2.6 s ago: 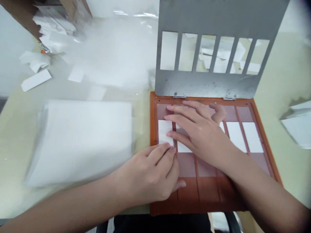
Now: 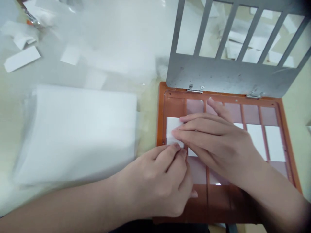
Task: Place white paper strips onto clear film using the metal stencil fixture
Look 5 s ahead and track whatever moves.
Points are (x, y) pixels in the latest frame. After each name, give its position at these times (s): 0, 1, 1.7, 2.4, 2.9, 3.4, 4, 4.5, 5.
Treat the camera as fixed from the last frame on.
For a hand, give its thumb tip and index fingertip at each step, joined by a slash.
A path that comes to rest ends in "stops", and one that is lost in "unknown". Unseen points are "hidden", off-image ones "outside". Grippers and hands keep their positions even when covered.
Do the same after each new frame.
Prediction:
white paper strip with clear film: (174, 135) (174, 135) (175, 135) (174, 139) (188, 143) outside hidden hidden hidden
left hand: (197, 190)/(188, 163) (196, 190)/(187, 163) (200, 190)/(185, 162) (177, 153)/(184, 144) (174, 150)/(179, 104) (184, 152)/(190, 119) (196, 142)/(198, 116) (187, 148)/(195, 116) (189, 149)/(193, 116)
right hand: (188, 135)/(177, 139) (187, 140)/(177, 144) (200, 138)/(181, 146) (180, 126)/(182, 122) (194, 132)/(208, 120) outside (268, 156)/(266, 125) (201, 159)/(214, 127) (201, 152)/(208, 126)

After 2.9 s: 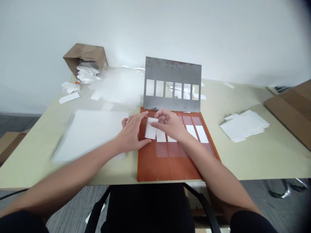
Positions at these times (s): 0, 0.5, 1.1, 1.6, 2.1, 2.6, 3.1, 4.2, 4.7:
white paper strip with clear film: (151, 129) (232, 129) hidden hidden hidden hidden hidden hidden hidden
left hand: (149, 139)/(148, 114) (153, 138)/(154, 121) (159, 133)/(159, 121) (156, 138)/(158, 121) (157, 138)/(158, 122) (157, 138)/(158, 122) (149, 134)/(158, 123) (156, 134)/(159, 130) (157, 135)/(159, 130)
right hand: (151, 122)/(158, 119) (226, 124)/(228, 121) (182, 131)/(179, 119) (164, 143)/(166, 125) (165, 141)/(165, 126) stops

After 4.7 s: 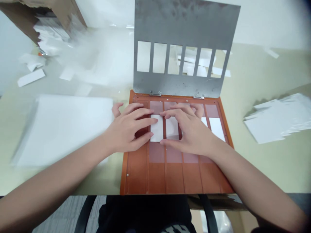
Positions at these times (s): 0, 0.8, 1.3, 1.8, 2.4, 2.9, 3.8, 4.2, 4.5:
left hand: (150, 133)/(155, 124) (150, 133)/(153, 114) (149, 132)/(155, 121) (150, 132)/(155, 125) (157, 142)/(154, 125) (158, 139)/(154, 126) (156, 137)/(156, 115) (164, 161)/(163, 143) (166, 167)/(162, 143)
right hand: (161, 140)/(163, 121) (161, 141)/(164, 122) (161, 140)/(164, 122) (158, 158)/(162, 137) (162, 129)/(164, 133) (162, 126)/(162, 128) stops

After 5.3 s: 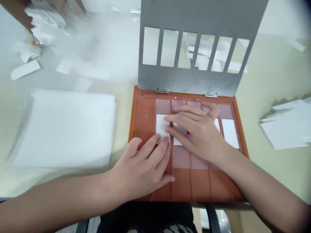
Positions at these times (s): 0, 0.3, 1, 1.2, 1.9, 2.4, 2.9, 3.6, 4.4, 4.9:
right hand: (169, 125)/(167, 123) (169, 125)/(167, 123) (170, 125)/(167, 123) (170, 125)/(167, 122) (173, 119)/(161, 113) (171, 126)/(164, 128) (172, 129)/(164, 130) (172, 128)/(165, 130) (174, 128)/(164, 132) (174, 134)/(166, 137)

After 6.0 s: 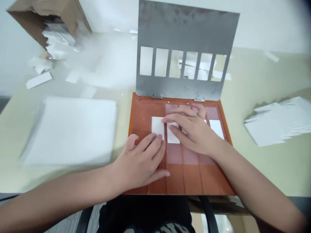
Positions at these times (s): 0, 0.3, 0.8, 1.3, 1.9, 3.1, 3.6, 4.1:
white paper strip with clear film: (158, 129) (158, 130) (159, 135) (163, 134) (194, 110) hidden hidden hidden
left hand: (169, 168)/(163, 144) (159, 150)/(161, 145) (155, 143)/(164, 129) (162, 134)/(161, 117) (200, 120)/(187, 100) (163, 130)/(167, 119) (163, 135)/(170, 120) (171, 145)/(172, 118)
right hand: (174, 125)/(164, 122) (166, 124)/(162, 119) (163, 128)/(164, 124) (165, 138)/(167, 126) (198, 120)/(200, 118) (179, 139)/(182, 118) (175, 143)/(178, 122) (176, 140)/(179, 125)

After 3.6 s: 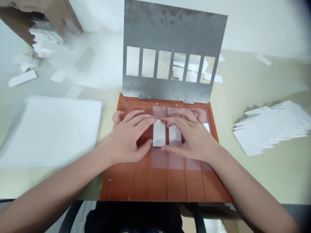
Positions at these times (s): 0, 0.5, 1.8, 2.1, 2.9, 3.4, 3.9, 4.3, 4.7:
left hand: (148, 138)/(155, 123) (156, 149)/(159, 120) (157, 149)/(156, 119) (157, 149)/(156, 119) (157, 149)/(157, 118) (157, 148)/(157, 119) (156, 148)/(157, 131) (155, 149)/(158, 131) (157, 149)/(159, 126)
right hand: (160, 147)/(163, 125) (162, 144)/(164, 128) (162, 144)/(166, 129) (162, 144)/(167, 129) (163, 144)/(168, 129) (163, 144)/(169, 130) (162, 145)/(168, 131) (164, 146)/(169, 132) (164, 145)/(171, 133)

